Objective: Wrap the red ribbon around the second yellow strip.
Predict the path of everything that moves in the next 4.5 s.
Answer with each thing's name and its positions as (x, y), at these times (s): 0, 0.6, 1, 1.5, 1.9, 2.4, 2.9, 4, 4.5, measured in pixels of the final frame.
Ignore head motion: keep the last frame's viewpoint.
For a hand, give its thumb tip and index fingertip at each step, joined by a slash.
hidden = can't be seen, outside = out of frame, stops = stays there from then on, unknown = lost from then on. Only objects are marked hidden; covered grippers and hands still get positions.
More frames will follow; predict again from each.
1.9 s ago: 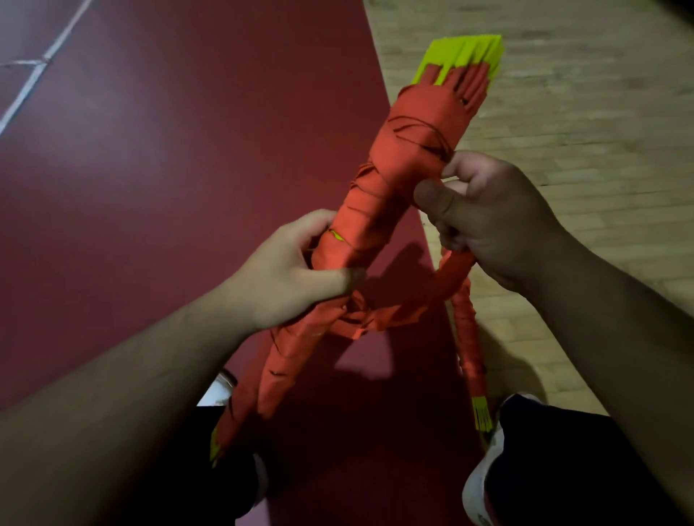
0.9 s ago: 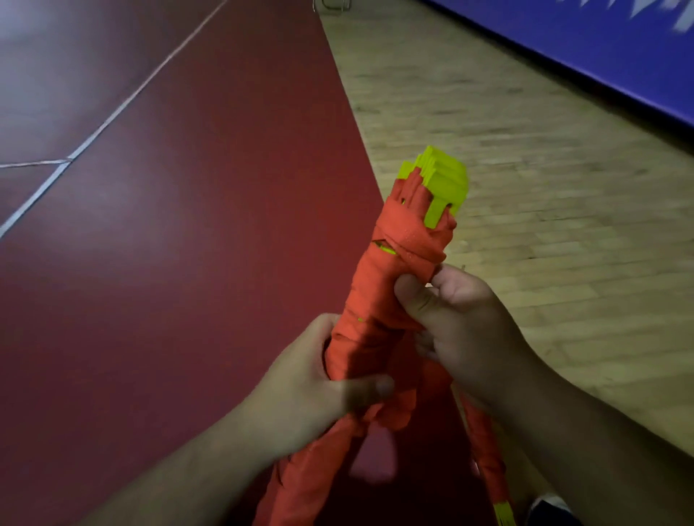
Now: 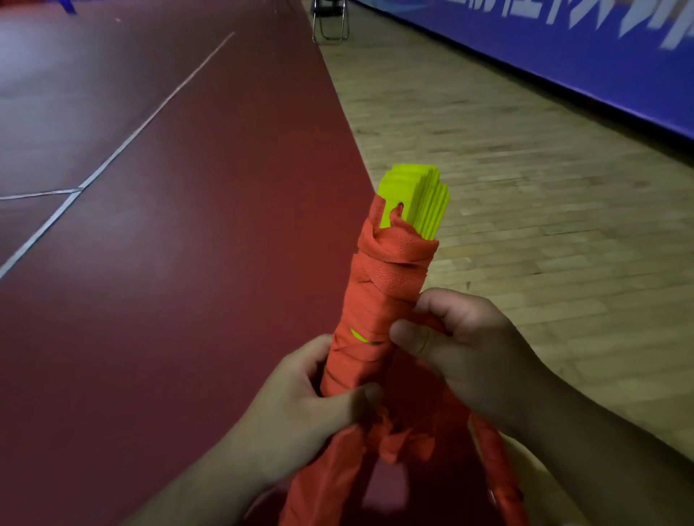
yellow strip bundle wrapped in red ribbon: (356, 358) (377, 362) (394, 351) (394, 349) (392, 341) (367, 338) (377, 343) (378, 336) (379, 372)
left hand: (386, 397)/(374, 357) (360, 365)/(398, 371) (388, 430)/(376, 394) unknown
right hand: (382, 329)/(394, 332) (394, 361)/(381, 324) (407, 308)/(405, 300) (443, 318)/(405, 330) (430, 300)/(415, 315) (406, 322)/(399, 306) (402, 298)/(414, 313) (380, 326)/(394, 316) (412, 393)/(382, 355)

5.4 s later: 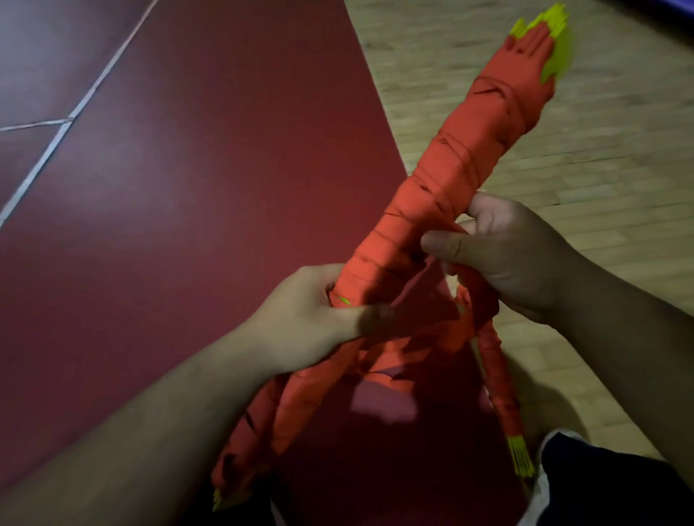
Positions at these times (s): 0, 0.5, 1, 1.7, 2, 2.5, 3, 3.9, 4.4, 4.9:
yellow strip bundle wrapped in red ribbon: (382, 260) (372, 268) (390, 276) (377, 258) (392, 263) (393, 248) (392, 251) (380, 243) (404, 255) (396, 255)
left hand: (389, 315)/(369, 312) (369, 291)/(370, 302) (398, 313)/(404, 318) (378, 316)/(381, 295) (385, 312)/(407, 291) (400, 315)/(369, 269) (387, 294)/(393, 291) (394, 333)/(373, 275) (383, 338)/(412, 302) (400, 334)/(380, 296)
right hand: (428, 241)/(419, 225) (425, 206)/(429, 238) (444, 214)/(449, 251) (424, 216)/(426, 230) (441, 202)/(441, 226) (421, 196)/(450, 229) (447, 198)/(439, 217) (419, 233)/(412, 247) (409, 255)/(417, 255) (401, 246)/(414, 247)

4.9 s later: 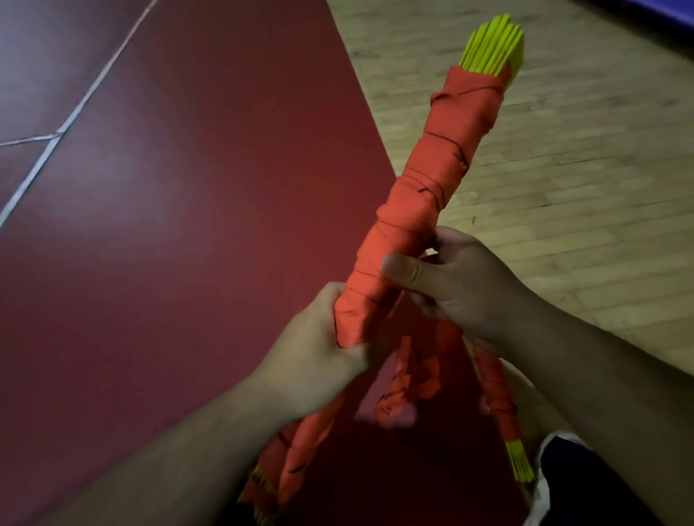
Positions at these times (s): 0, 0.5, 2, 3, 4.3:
yellow strip bundle wrapped in red ribbon: (380, 266) (383, 252) (363, 260) (394, 253) (393, 259)
left hand: (387, 345)/(367, 307) (365, 302)/(372, 301) (370, 353)/(383, 287) (355, 268)/(374, 326) (359, 388)/(379, 351)
right hand: (382, 259)/(398, 257) (386, 241)/(417, 265) (384, 273)/(383, 245) (397, 240)/(425, 250) (437, 257)/(407, 261)

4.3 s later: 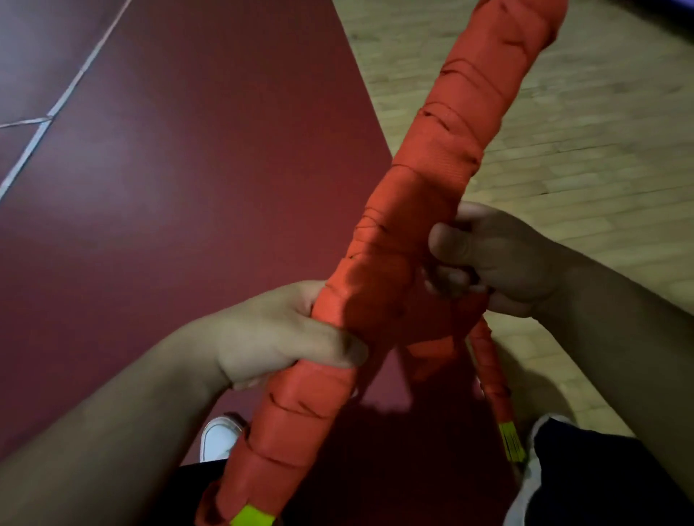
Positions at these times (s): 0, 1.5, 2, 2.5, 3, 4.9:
yellow strip bundle wrapped in red ribbon: (393, 239) (390, 244) (394, 223) (390, 233) (381, 231) (390, 225)
left hand: (357, 366)/(377, 332) (352, 355)/(361, 333) (387, 317)/(356, 260) (386, 317)/(380, 302) (366, 338)/(399, 305) (368, 297)/(381, 291)
right hand: (436, 233)/(406, 241) (409, 282)/(411, 275) (385, 220)/(409, 218) (412, 205)/(420, 233) (419, 210)/(422, 231) (408, 193)/(404, 218)

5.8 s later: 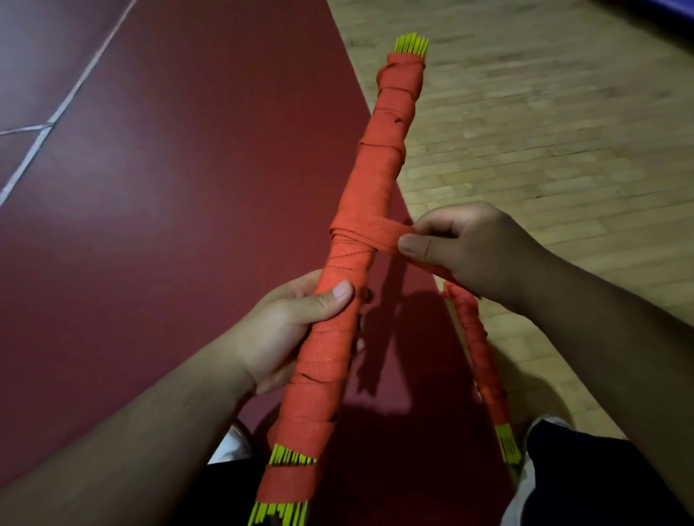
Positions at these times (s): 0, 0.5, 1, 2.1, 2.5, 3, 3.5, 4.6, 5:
yellow strip bundle wrapped in red ribbon: (349, 260) (351, 264) (366, 263) (373, 252) (368, 248) (416, 254) (401, 285) (449, 292) (436, 300)
left hand: (356, 293)/(372, 292) (357, 274)/(357, 276) (348, 258)/(391, 301) (363, 307)/(396, 307) (362, 310)/(391, 307) (305, 233)/(351, 269) (343, 257)/(346, 248) (424, 279)/(471, 324) (416, 271)/(462, 308)
right hand: (392, 238)/(396, 245) (393, 242)/(400, 256) (391, 245)/(399, 257) (396, 263)/(391, 252) (420, 245)/(383, 223) (397, 222)/(395, 220) (412, 216)/(379, 245) (475, 225)/(490, 242) (477, 208)/(474, 245)

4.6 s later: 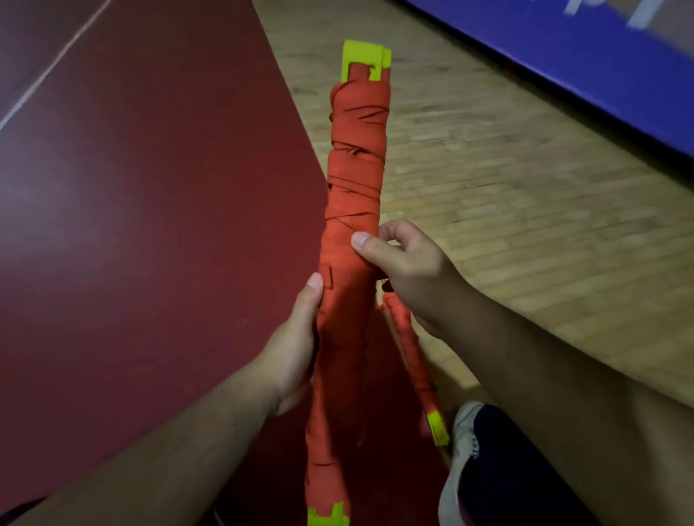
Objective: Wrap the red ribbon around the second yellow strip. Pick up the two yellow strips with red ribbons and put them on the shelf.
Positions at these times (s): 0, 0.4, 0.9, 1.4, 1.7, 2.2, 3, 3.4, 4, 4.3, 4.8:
yellow strip bundle wrapped in red ribbon: (347, 282) (342, 290) (332, 314) (337, 344) (332, 353) (341, 268) hidden hidden hidden hidden hidden
yellow strip bundle tied with red ribbon: (410, 345) (410, 345) (410, 345) (397, 315) (391, 312) (449, 154) hidden hidden hidden hidden hidden
left hand: (327, 273)/(371, 308) (324, 269)/(366, 298) (325, 293)/(346, 322) (332, 324)/(346, 348) (326, 334)/(341, 355) (328, 226)/(351, 282) unknown
right hand: (355, 235)/(371, 247) (358, 225)/(367, 251) (407, 381)/(426, 386) (402, 387)/(421, 382) (398, 400)/(409, 392) (444, 319)/(462, 331) unknown

